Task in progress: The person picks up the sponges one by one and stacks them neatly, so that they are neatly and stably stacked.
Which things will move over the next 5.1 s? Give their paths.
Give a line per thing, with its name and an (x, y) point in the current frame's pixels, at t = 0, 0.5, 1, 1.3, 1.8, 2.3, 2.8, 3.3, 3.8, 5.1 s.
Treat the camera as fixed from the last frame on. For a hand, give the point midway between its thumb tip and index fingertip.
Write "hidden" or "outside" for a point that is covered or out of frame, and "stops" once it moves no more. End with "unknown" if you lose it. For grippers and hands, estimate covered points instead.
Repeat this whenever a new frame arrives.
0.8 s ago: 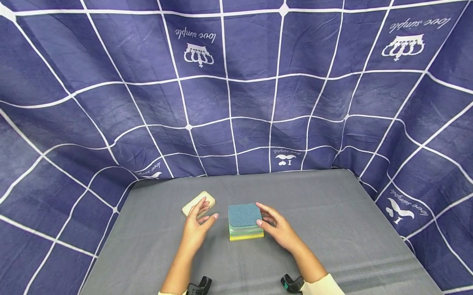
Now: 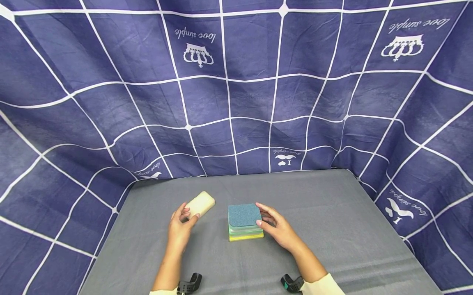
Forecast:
pale yellow sponge: (200, 205) (199, 206) (199, 206) (198, 206) (198, 206) (199, 207) (203, 209) (210, 202) (225, 203) (244, 212)
left hand: (187, 211) (182, 216) (182, 218) (182, 218) (182, 218) (184, 218) (187, 218) (193, 210) (208, 211) (226, 216)

